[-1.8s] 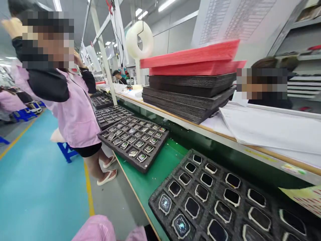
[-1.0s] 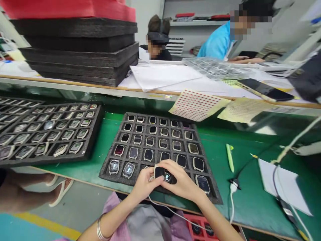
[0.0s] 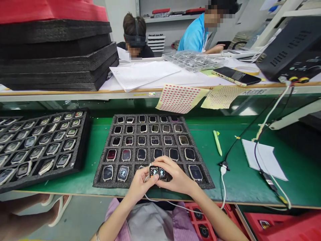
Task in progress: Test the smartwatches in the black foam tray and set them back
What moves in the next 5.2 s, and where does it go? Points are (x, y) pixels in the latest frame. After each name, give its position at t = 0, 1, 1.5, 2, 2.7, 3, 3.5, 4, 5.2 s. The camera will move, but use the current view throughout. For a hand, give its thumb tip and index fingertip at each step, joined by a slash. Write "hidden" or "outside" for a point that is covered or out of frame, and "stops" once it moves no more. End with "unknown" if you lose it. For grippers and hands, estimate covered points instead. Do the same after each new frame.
silver smartwatch: (154, 172) hidden hidden (171, 166) (171, 175) (169, 176) (168, 175) (165, 177) (168, 176)
silver smartwatch: (162, 173) hidden hidden hidden (182, 176) (181, 177) (180, 175) hidden (181, 179)
white charging cable: (178, 206) hidden hidden hidden (190, 208) (189, 204) (187, 198) (186, 197) (190, 203)

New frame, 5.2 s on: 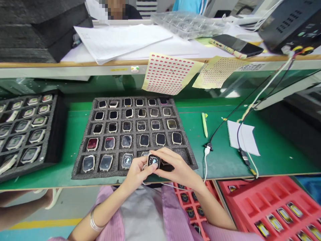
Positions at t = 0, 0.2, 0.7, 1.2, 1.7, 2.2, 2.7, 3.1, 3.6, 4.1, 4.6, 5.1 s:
silver smartwatch: (89, 163) (89, 163) (89, 163) (89, 163) (89, 163) (89, 163) (89, 163) (89, 163) (89, 163) (88, 160) (93, 157) (75, 152)
silver smartwatch: (106, 162) (106, 162) (106, 162) (106, 162) (106, 162) (106, 162) (106, 162) (106, 162) (106, 162) (106, 162) (106, 162) (107, 154)
silver smartwatch: (153, 162) (154, 162) (153, 162) (156, 168) (155, 163) (159, 163) (163, 164) (162, 156) (161, 148) stops
silver smartwatch: (166, 165) (166, 166) (165, 166) (165, 173) (167, 166) (171, 167) (175, 167) (170, 165) (177, 150) stops
white charging cable: (173, 187) (173, 187) (173, 188) (184, 199) (176, 190) (202, 214) (190, 199) (186, 192) (214, 194) (185, 175) stops
right hand: (155, 169)/(149, 152) (156, 169)/(150, 152) (155, 169)/(150, 152) (156, 176)/(152, 157) (156, 170)/(151, 154) (152, 174)/(148, 166) (165, 178)/(161, 155) (173, 171)/(169, 155) (169, 183)/(177, 149) (204, 135)/(214, 118) (132, 158)/(127, 155) (104, 154)/(108, 150)

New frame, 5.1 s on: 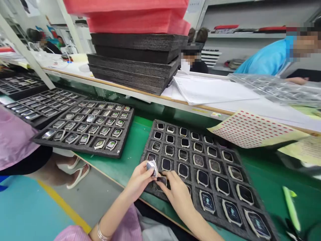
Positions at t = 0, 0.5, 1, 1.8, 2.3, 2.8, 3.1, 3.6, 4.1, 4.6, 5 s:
silver smartwatch: (151, 168) (154, 178) (159, 182) (159, 184) (161, 187) (160, 185) (161, 185) (160, 183) (160, 180) (161, 184) (161, 186)
silver smartwatch: (162, 181) (177, 180) (180, 183) (181, 187) (181, 190) (181, 189) (182, 189) (182, 189) (181, 189) (182, 191) (182, 193)
left hand: (155, 167)/(156, 167) (164, 179)/(159, 176) (168, 185)/(163, 179) (166, 187)/(165, 174) (169, 190)/(168, 178) (167, 188)/(167, 176) (168, 188)/(167, 176) (168, 187)/(166, 175) (165, 185)/(163, 171) (161, 186)/(164, 173) (163, 187)/(165, 176)
right hand: (158, 179)/(160, 176) (177, 180)/(172, 170) (184, 184)/(177, 170) (185, 188)/(176, 174) (184, 191)/(176, 176) (184, 191)/(176, 177) (185, 191)/(176, 177) (186, 191)/(177, 177) (185, 191)/(176, 177) (184, 192)/(178, 173) (180, 193)/(176, 176)

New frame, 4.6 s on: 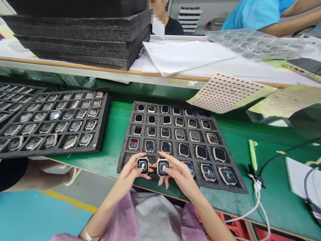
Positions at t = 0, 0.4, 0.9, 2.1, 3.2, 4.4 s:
silver smartwatch: (143, 165) (143, 167) (132, 161) (144, 169) (145, 172) (144, 173)
silver smartwatch: (163, 167) (163, 169) (150, 164) (152, 164) stops
silver smartwatch: hidden hidden (164, 169) (170, 164) (168, 171) (168, 171)
left hand: (142, 167)/(146, 154) (144, 168)/(146, 157) (135, 163)/(134, 151) (152, 169)/(148, 153) (152, 175)/(154, 163) (152, 174)/(151, 163)
right hand: (165, 167)/(159, 150) (161, 170)/(158, 154) (153, 172)/(151, 156) (171, 165)/(166, 151) (172, 171)/(162, 157) (172, 171)/(163, 157)

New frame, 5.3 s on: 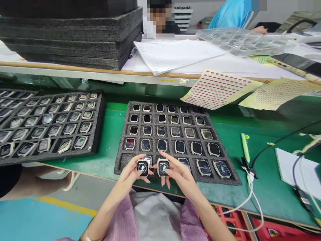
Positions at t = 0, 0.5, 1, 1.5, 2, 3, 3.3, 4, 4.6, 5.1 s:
silver smartwatch: (142, 168) (144, 169) (140, 165) (146, 167) (141, 169) (148, 170) (148, 173) (148, 171) (145, 169) (147, 167)
silver smartwatch: (184, 164) (184, 164) (183, 164) (182, 165) (181, 169) (175, 167) (173, 169) stops
left hand: (141, 169)/(145, 155) (144, 170)/(147, 157) (141, 167)/(142, 154) (152, 170)/(150, 159) (148, 171)/(147, 161) (156, 173)/(154, 159) (154, 175)/(156, 163) (153, 173)/(155, 159) (152, 171)/(152, 159) (155, 172)/(150, 152)
right hand: (165, 169)/(161, 151) (163, 167)/(159, 155) (163, 170)/(159, 152) (179, 164)/(180, 160) (177, 167)/(179, 166) (178, 168)/(169, 153) (175, 170)/(166, 155) (175, 171)/(167, 157) (175, 169)/(167, 156) (174, 168)/(164, 156)

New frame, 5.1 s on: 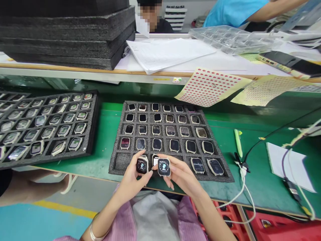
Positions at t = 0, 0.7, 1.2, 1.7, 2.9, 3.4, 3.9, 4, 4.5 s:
silver smartwatch: (142, 165) (145, 166) (145, 166) (141, 165) (123, 160) (121, 171) stops
silver smartwatch: (164, 167) (168, 165) (169, 166) (174, 164) (178, 171) (178, 171) (178, 171) (178, 171) hidden
silver smartwatch: (198, 165) (198, 165) (198, 165) hidden (196, 165) (198, 172) (199, 161) (191, 158) (168, 165)
smartwatch with reddish screen: (125, 143) (125, 143) (125, 143) (125, 143) (125, 143) (125, 143) (124, 151) (128, 155) (140, 164)
left hand: (150, 170)/(145, 150) (146, 167)/(147, 152) (147, 168)/(147, 154) (144, 163)/(144, 152) (127, 164)/(126, 151) (124, 172)/(124, 154) (130, 150)/(129, 151) (130, 151)/(132, 149) (149, 164)/(146, 150)
right hand: (168, 165)/(159, 154) (170, 165)/(163, 150) (164, 175)/(165, 149) (180, 169)/(176, 153) (191, 163)/(191, 159) (199, 173)/(199, 161) (203, 159)/(196, 150) (199, 160)/(191, 146) (172, 164)/(164, 153)

